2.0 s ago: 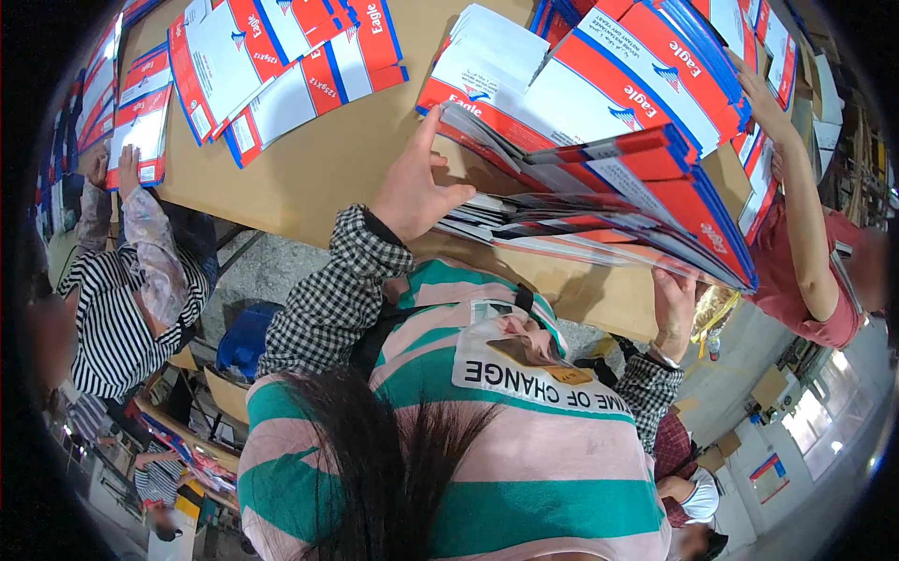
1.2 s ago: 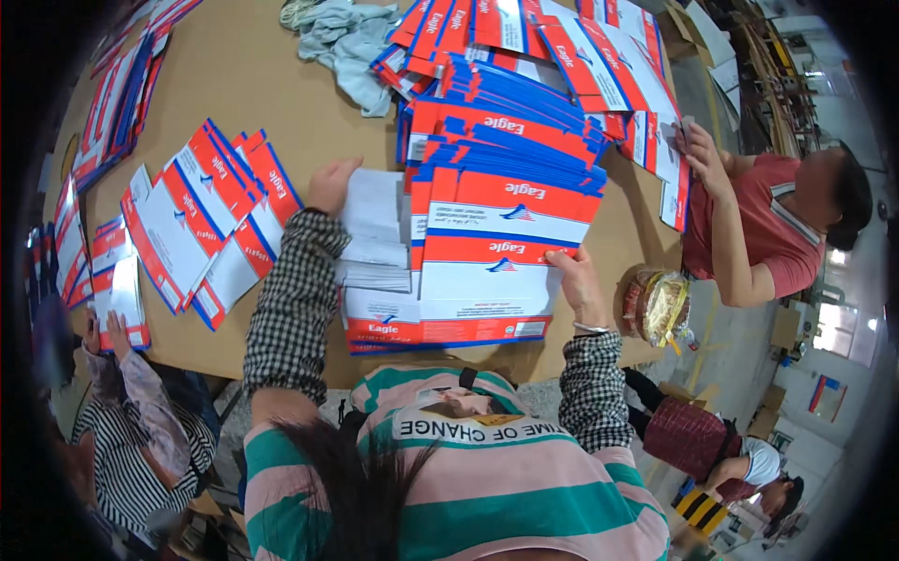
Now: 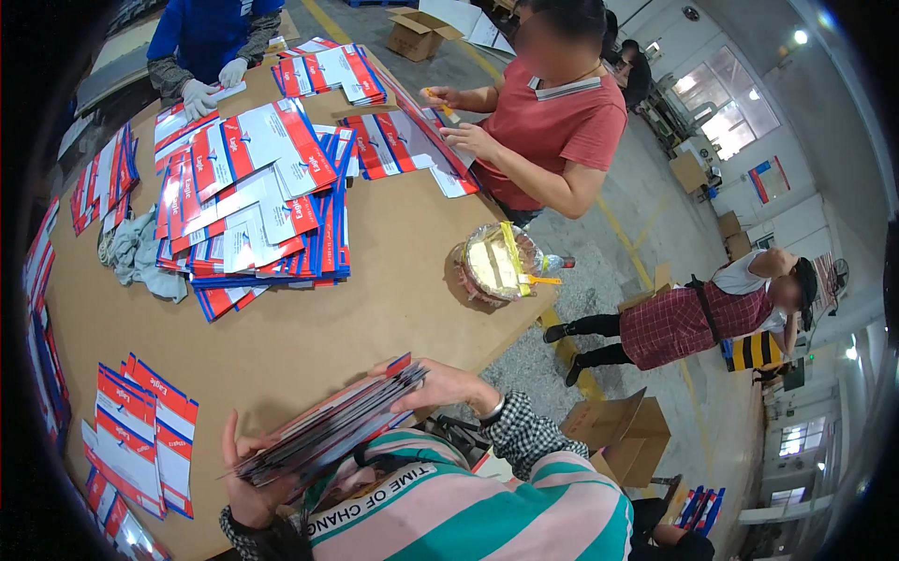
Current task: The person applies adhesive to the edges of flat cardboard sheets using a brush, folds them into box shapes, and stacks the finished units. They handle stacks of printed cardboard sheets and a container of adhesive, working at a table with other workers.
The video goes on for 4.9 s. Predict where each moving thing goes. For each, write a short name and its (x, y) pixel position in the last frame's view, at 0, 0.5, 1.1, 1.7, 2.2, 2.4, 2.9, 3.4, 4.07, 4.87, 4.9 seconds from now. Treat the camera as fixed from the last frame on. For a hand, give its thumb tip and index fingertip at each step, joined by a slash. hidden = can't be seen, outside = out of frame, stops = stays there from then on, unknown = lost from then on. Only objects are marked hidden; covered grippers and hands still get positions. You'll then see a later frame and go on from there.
stack of red, white and blue printed cardboard sheets: (332, 421) (326, 422) (322, 420) (332, 438) (329, 442) (325, 450) (321, 435) stops
left hand: (299, 485)/(238, 415) (254, 482)/(247, 440) (208, 446)/(223, 421) (299, 491)/(252, 441) (300, 492)/(262, 449) (316, 501)/(253, 448) (306, 493)/(236, 438) (279, 491)/(233, 432) (223, 480)/(237, 433) (230, 482)/(237, 435) (230, 482)/(238, 435)
right hand: (396, 411)/(374, 379) (398, 418)/(373, 370) (418, 437)/(414, 350) (404, 434)/(379, 393) (400, 445)/(363, 420) (398, 440)/(357, 398) (390, 424)/(361, 359) (381, 413)/(375, 333) (393, 404)/(397, 363) (390, 398)/(396, 368) (391, 397)/(397, 369)

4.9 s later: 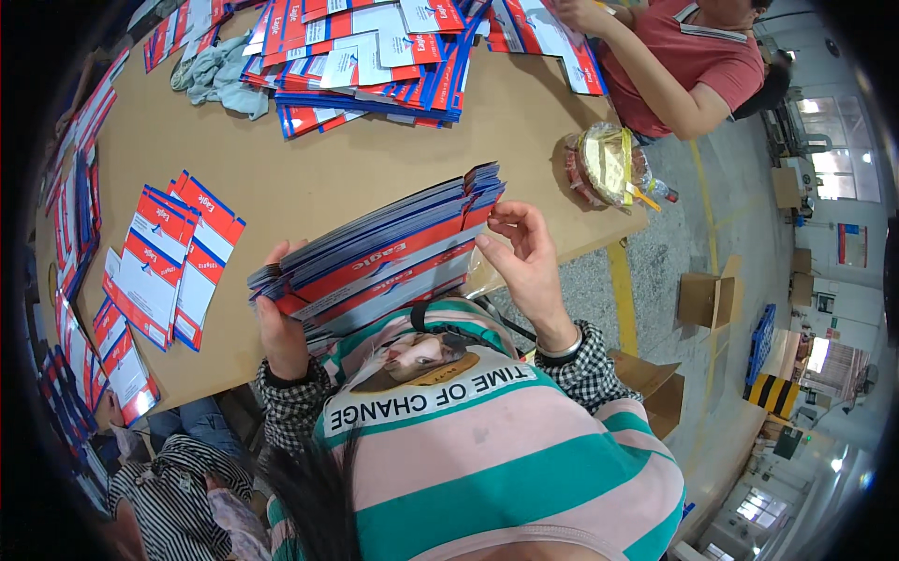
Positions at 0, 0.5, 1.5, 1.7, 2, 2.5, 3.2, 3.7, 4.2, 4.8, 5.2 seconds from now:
stack of red, white and blue printed cardboard sheets: (382, 255) (384, 257) (392, 270) (385, 266) (387, 272) (387, 275) (370, 272) stops
left hand: (253, 298)/(283, 248) (247, 306)/(282, 246) (233, 313)/(273, 247) (263, 280)/(274, 242) (274, 294)/(293, 264) (232, 328)/(299, 293) (247, 340)/(288, 283) (339, 333)/(329, 299) stops
right hand: (480, 241)/(496, 214) (524, 240)/(509, 229) (549, 246)/(488, 293) (549, 247)/(490, 294) (529, 223)/(468, 269) (516, 211)/(445, 215) (449, 276)/(442, 238) (458, 286)/(422, 231) (456, 285)/(417, 228) (457, 285)/(419, 242) (457, 284)/(418, 243)

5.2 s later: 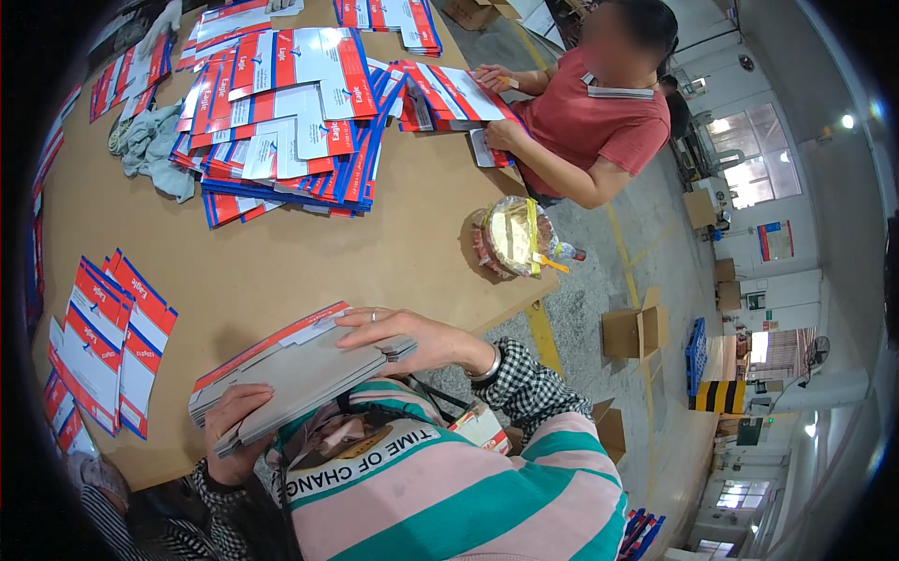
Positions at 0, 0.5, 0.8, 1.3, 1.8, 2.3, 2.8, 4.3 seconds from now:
stack of red, white and blue printed cardboard sheets: (295, 373) (294, 378) (269, 400) (274, 405) (300, 389) (332, 391) (333, 298) (371, 264)
left hand: (280, 432)/(269, 399) (276, 429)/(267, 399) (277, 423)/(266, 399) (234, 454)/(218, 440) (279, 434)/(308, 413) (246, 427)/(240, 357) (292, 365)/(266, 335) (362, 331)/(309, 291)
right hand: (380, 377)/(341, 345) (384, 403)/(324, 311) (316, 397)/(291, 369) (311, 393)/(310, 375) (321, 410)/(327, 389) (391, 419)/(388, 407) (440, 257)/(427, 250) (448, 244)/(443, 236)

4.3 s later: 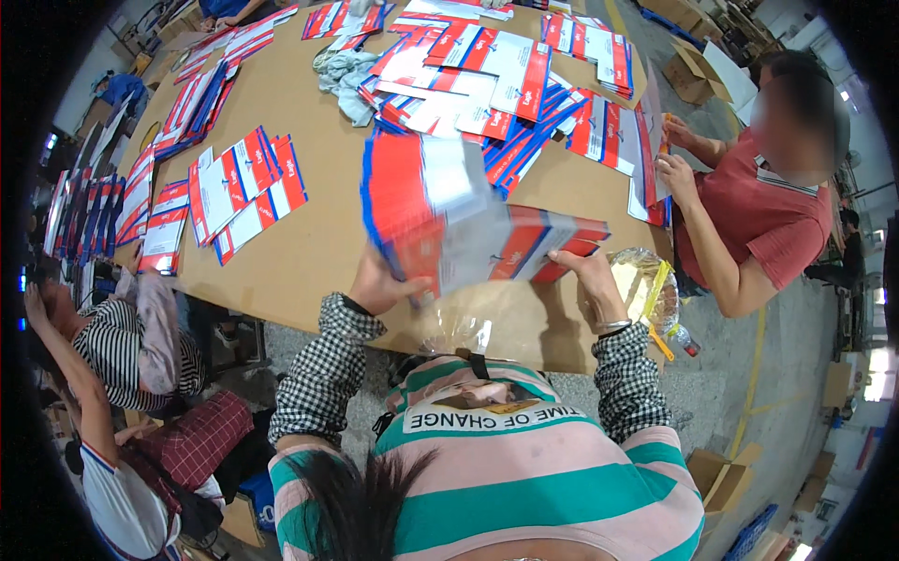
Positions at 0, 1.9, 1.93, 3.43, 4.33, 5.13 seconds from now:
stack of red, white and blue printed cardboard sheets: (471, 231) (385, 244) stops
left hand: (430, 282)/(405, 223) (347, 262)/(352, 261) (346, 262)/(351, 260) (340, 263)/(350, 263) stops
right hand: (555, 255)/(555, 247) (523, 285)/(520, 287) (522, 286)/(520, 288) (501, 329)/(502, 312) stops

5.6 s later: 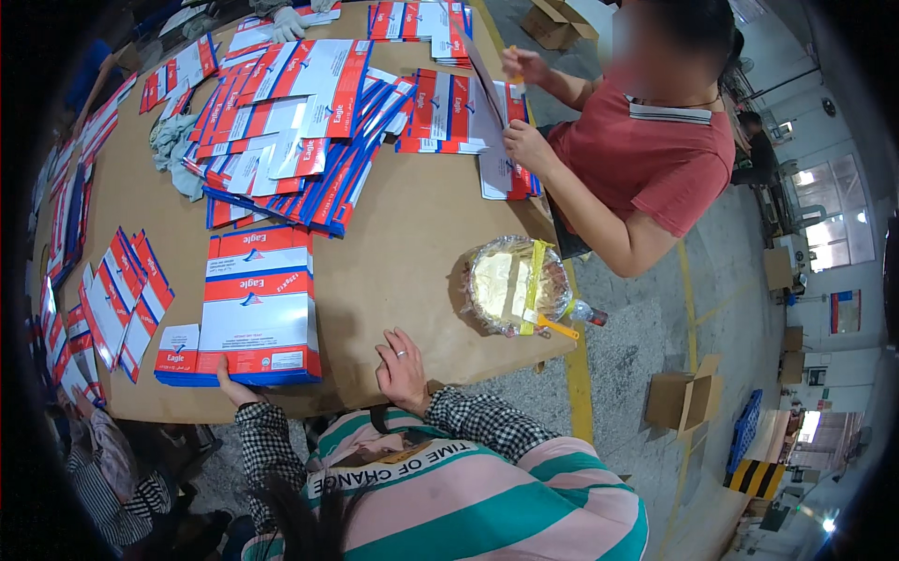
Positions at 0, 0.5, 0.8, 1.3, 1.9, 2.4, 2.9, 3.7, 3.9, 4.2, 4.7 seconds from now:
right hand: (386, 365)/(382, 347) (387, 365)/(382, 346) (387, 366)/(383, 347) (388, 364)/(383, 346) (458, 340)/(476, 314) (445, 339)/(458, 317) (462, 348)/(491, 344) (436, 340)/(438, 344) (436, 334)/(436, 338) (437, 331)/(436, 336) (521, 260)/(553, 219)

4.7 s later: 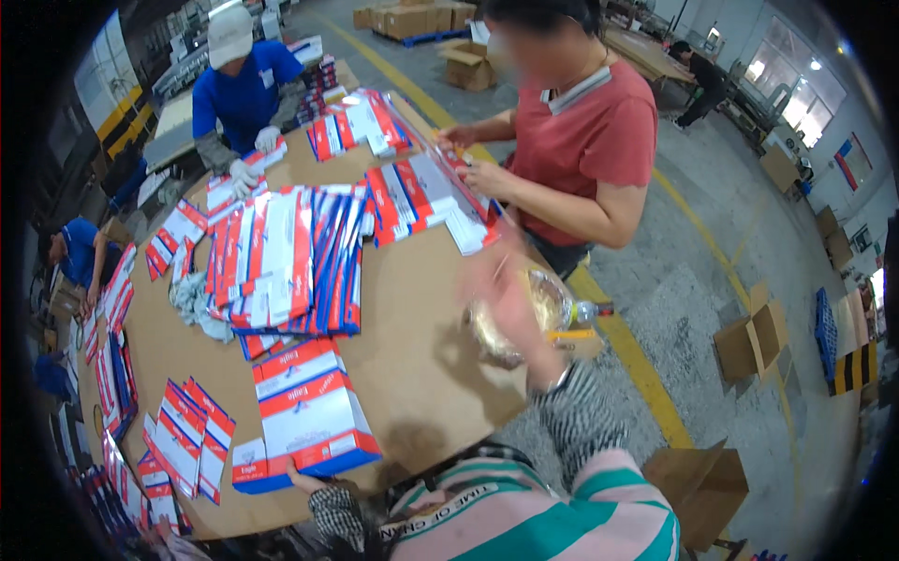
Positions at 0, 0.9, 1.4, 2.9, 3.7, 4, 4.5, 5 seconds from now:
left hand: (286, 460)/(300, 449) (288, 460)/(303, 450) (290, 461)/(303, 453) (299, 464)/(308, 455) (295, 459)/(305, 451) (298, 459)/(308, 452) (299, 459)/(310, 452) (300, 462)/(316, 459)
right hand: (474, 291)/(490, 246) (455, 407)/(454, 408) (455, 406)/(455, 408) (459, 400)/(459, 400) (458, 401)/(459, 400) (459, 400)/(460, 399) (458, 399)/(459, 400) (468, 393)/(468, 384)

